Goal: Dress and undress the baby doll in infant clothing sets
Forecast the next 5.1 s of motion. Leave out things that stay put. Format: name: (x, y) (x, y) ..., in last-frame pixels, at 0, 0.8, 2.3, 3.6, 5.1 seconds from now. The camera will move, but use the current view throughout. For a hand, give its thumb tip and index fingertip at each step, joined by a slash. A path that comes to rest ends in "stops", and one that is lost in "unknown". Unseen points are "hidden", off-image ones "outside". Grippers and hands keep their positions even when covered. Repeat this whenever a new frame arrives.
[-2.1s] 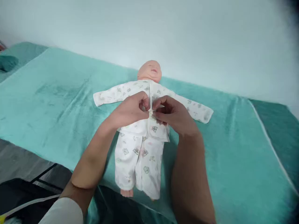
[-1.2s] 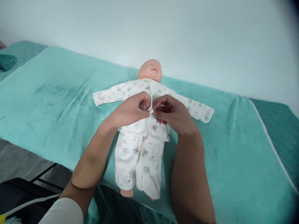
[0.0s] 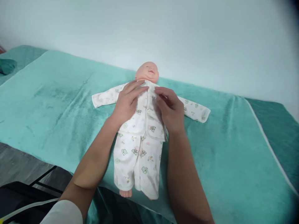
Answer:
left hand: (140, 93)/(149, 89) (144, 92)/(150, 84) (98, 105)/(97, 93) (108, 132)/(107, 123) (124, 184)/(123, 177)
right hand: (157, 97)/(154, 93) (149, 99)/(149, 87) (187, 115)/(191, 109) (179, 131)/(184, 121) (147, 182)/(152, 171)

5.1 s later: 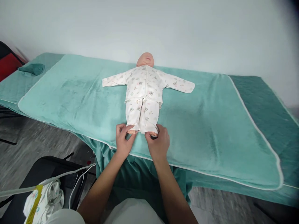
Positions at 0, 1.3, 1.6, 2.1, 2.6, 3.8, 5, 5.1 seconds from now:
white printed baby shirt: (145, 84) (145, 84) (145, 84) (145, 84) (145, 84) (145, 84) (150, 79) (150, 80)
left hand: (135, 131)/(134, 126) (147, 132)/(151, 131) (143, 137)/(145, 135) (143, 134)/(143, 123) (135, 137)/(143, 132) (132, 140)/(136, 140) (137, 88)/(135, 81) (136, 88)/(134, 82)
right hand: (151, 131)/(154, 125) (158, 135)/(161, 137) (156, 140)/(156, 140) (170, 107)/(170, 103) (168, 110)/(169, 107) (166, 111)/(167, 109) (159, 94)/(161, 90) (159, 95)/(161, 90)

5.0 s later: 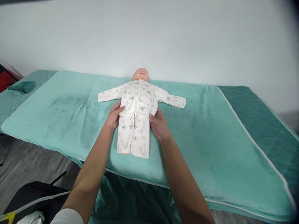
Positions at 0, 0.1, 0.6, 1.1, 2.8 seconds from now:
crumpled white baby garment with teal prints: (31, 218) (31, 218) (31, 218) (31, 218) outside
left hand: (127, 107)/(125, 99) (126, 107)/(125, 100) (117, 102)/(120, 100) (115, 102)/(119, 99) outside
right hand: (149, 114)/(151, 108) (149, 114)/(151, 109) (179, 96)/(174, 94) (212, 110)/(208, 104) (133, 203)/(125, 198)

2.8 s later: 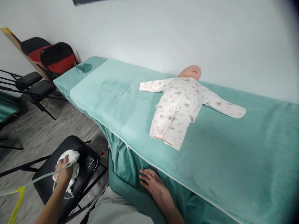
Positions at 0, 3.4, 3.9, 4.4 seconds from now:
crumpled white baby garment with teal prints: (68, 169) (249, 154) stops

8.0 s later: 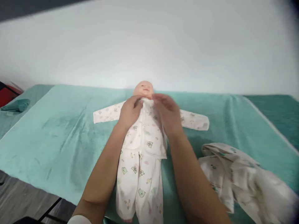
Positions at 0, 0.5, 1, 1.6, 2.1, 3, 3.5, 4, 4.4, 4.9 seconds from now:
left hand: (142, 102)/(146, 99) (144, 105)/(149, 102) (140, 105)/(148, 101) (140, 107)/(149, 100) (140, 107)/(151, 99) (141, 106)/(150, 104) (142, 105)/(147, 102) (145, 115)/(144, 113) stops

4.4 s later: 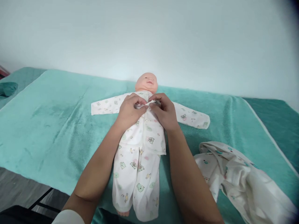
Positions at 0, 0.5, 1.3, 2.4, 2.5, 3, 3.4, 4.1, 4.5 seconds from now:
left hand: (146, 107)/(147, 106) (145, 106)/(146, 106) (147, 108)/(145, 107) (148, 106)/(146, 105) (149, 107)/(147, 106) (147, 110)/(147, 111) (144, 126)/(146, 127) (143, 124)/(142, 126) (146, 124)/(148, 124)
right hand: (150, 104)/(150, 101) (150, 103)/(149, 102) (146, 107)/(147, 102) (149, 105)/(150, 101) (149, 105)/(150, 101) (149, 106)/(151, 108) (150, 122)/(147, 117) (146, 123)/(148, 125) (150, 123)/(149, 124)

